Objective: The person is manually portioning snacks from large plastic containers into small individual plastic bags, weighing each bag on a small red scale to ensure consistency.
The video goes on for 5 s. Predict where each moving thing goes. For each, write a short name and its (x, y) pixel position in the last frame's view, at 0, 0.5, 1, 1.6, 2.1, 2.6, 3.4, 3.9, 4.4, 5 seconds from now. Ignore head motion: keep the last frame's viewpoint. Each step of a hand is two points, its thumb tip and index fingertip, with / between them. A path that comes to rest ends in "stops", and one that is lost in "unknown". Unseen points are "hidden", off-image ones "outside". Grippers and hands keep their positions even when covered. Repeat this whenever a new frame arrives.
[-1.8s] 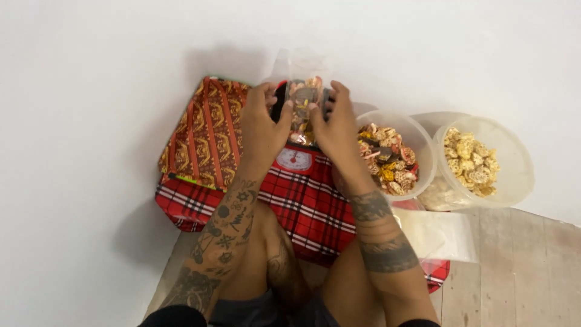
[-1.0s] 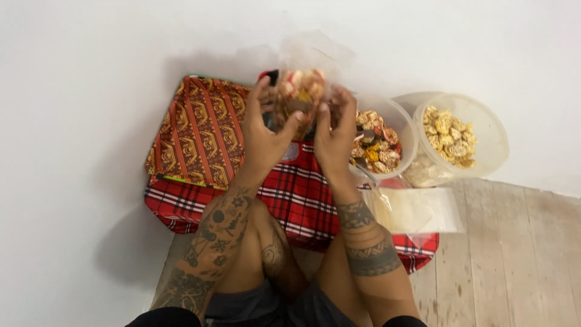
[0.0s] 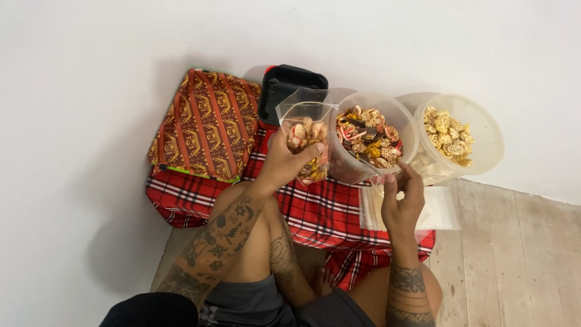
small clear plastic bag of mixed snacks: (306, 136) (314, 150) (321, 166) (335, 152) (321, 158) (317, 164) (315, 163) (313, 171) stops
metal spoon: (370, 165) (361, 164) (366, 156) (373, 148) (385, 139) (389, 143) (388, 139) (398, 142) (387, 146) (383, 147)
left hand: (329, 148)/(313, 127) (333, 156)/(321, 138) (336, 169)/(328, 151) (350, 133)/(350, 129) (342, 160)/(334, 155) (330, 146)/(319, 157) (326, 137)/(322, 154) (329, 132)/(328, 162) (323, 133)/(323, 155) (324, 133)/(325, 145)
right hand: (391, 174)/(400, 161) (368, 172)/(367, 166) (370, 161)/(370, 154) (388, 141)/(382, 143) (412, 132)/(405, 135) (418, 141)/(411, 138) (416, 136)/(408, 135) (432, 140)/(422, 139) (414, 140)/(407, 139) (411, 142)/(404, 141)

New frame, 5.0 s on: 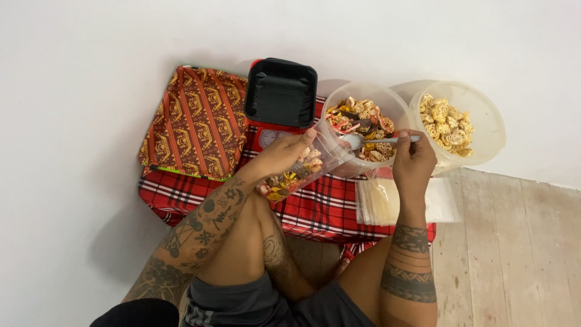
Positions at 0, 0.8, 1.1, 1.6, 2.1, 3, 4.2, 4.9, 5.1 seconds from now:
metal spoon: (378, 141) (367, 136) (382, 134) (367, 138) (358, 148) (351, 150) (367, 147) (347, 150) (360, 145)
left hand: (312, 129)/(316, 141) (310, 127)/(308, 144) (308, 127)/(311, 147) (314, 127)/(317, 146) (306, 129)/(316, 139) (314, 133)/(312, 159) (312, 128)/(305, 164) (314, 134)/(306, 156) (311, 132)/(305, 154)
right hand: (406, 135)/(399, 134) (374, 135)/(372, 134) (411, 130)/(403, 128) (399, 132)/(391, 132) (377, 150)/(368, 146) (368, 150)/(359, 147) (391, 150)/(378, 146) (371, 148)/(361, 147) (388, 146)/(375, 145)

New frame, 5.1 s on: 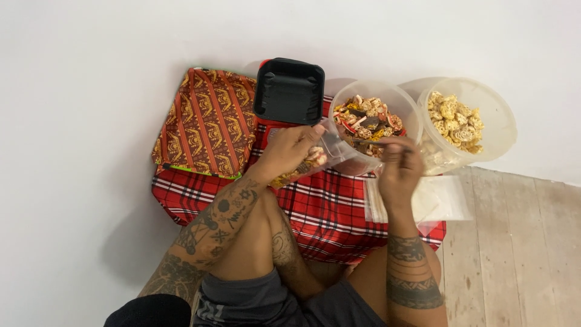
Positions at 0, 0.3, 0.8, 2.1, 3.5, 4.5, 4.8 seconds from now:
small clear plastic bag of mixed snacks: (312, 156) (310, 157) (312, 160) (307, 172) (306, 174) (332, 148) (334, 153)
metal spoon: (368, 143) (350, 141) (357, 145) (356, 151) (356, 152) (389, 138) (389, 140)
left hand: (319, 130)/(313, 152) (320, 128)/(309, 150) (316, 131)/(307, 153) (313, 126)/(317, 160) (320, 135)/(322, 158) (333, 161)/(324, 129) (338, 169)/(333, 136)
right hand: (396, 143)/(383, 143) (371, 145)/(361, 141) (386, 146)/(374, 143) (379, 151)/(367, 149) (376, 148)/(363, 149) (427, 148)/(413, 140) (427, 147)/(414, 141)

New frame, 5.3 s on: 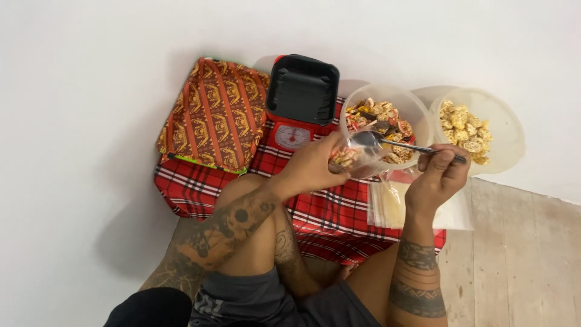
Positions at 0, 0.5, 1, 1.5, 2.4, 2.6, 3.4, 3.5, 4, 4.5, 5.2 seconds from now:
small clear plastic bag of mixed snacks: (347, 157) (347, 147) (343, 141) (365, 107) (300, 60) (299, 62) (303, 80) (303, 80) (303, 80) (303, 80) (311, 68)
metal spoon: (406, 146) (440, 141) (386, 160) hidden hidden hidden hidden hidden hidden hidden hidden
left hand: (348, 181)/(340, 150) (347, 168)/(340, 136) (347, 166)/(339, 133) (395, 130)/(371, 96) (322, 80)/(296, 57) (324, 82)/(302, 63) (338, 145)/(342, 123) (332, 156)/(340, 124) (317, 153)/(342, 122) (331, 145)/(301, 114) (312, 66)/(286, 61)
right hand: (454, 151)/(437, 148) (489, 163)/(475, 156) (375, 170)/(382, 155) (349, 163)/(384, 130) (294, 93)/(310, 70) (293, 104)/(307, 77) (339, 162)/(335, 134) (338, 163)/(334, 130) (317, 197)/(316, 145) (365, 121)/(379, 85) (309, 82)/(332, 69)

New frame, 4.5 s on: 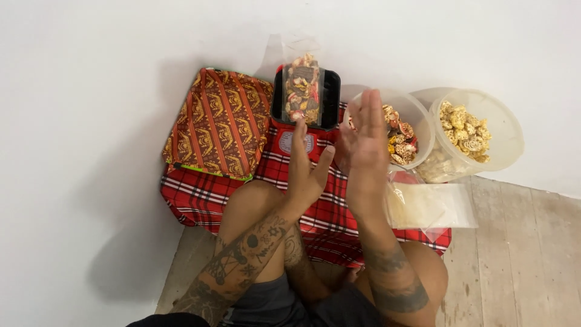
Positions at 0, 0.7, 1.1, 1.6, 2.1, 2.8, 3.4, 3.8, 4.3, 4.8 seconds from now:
small clear plastic bag of mixed snacks: (301, 85) (307, 76) (307, 53) (335, 87) (352, 97) (335, 109) (334, 119) (336, 118) (338, 125) (339, 126)
metal spoon: hidden hidden hidden hidden hidden (389, 137) (379, 137) (386, 134) (408, 122) (393, 128)
left hand: (331, 149)/(301, 120) (309, 74)/(282, 70) (312, 71)/(284, 60) (361, 101)/(334, 73) (381, 115)/(355, 86) (356, 112)/(337, 91) (357, 130)/(335, 109) (356, 135)/(335, 107) (354, 142)/(336, 116) (353, 143)/(335, 116)
right hand: (366, 125)/(376, 89) (306, 89)/(327, 75) (312, 82)/(327, 63) (366, 111)/(369, 91) (432, 140)/(432, 126) (392, 140)/(392, 140) (399, 130)/(391, 134) (403, 129)/(394, 130) (438, 117)/(428, 116) (414, 122)/(405, 123)

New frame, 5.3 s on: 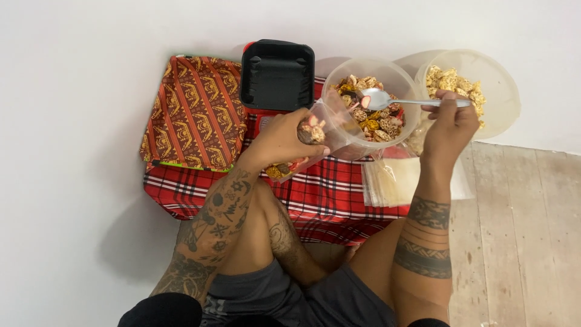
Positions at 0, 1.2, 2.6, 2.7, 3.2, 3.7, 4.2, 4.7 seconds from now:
small clear plastic bag of mixed snacks: (310, 138) (317, 134) (314, 156) (314, 156) (309, 154) (310, 150) stops
metal spoon: (413, 102) (388, 110) (374, 122) (352, 127) (348, 125) (350, 123) (354, 121) (368, 116)
left hand: (325, 155)/(313, 128) (333, 149)/(322, 121) (335, 128)/(330, 130) (338, 130)/(329, 132) (340, 132)/(325, 118) (340, 137)/(324, 126) (334, 129)/(315, 128) (312, 108)/(314, 129)
right hand: (450, 96)/(438, 93) (421, 112)/(407, 105) (406, 118)/(390, 121) (380, 122)/(364, 125) (373, 119)/(361, 120) (375, 118)/(361, 120) (381, 116)/(368, 117) (399, 112)/(384, 112)

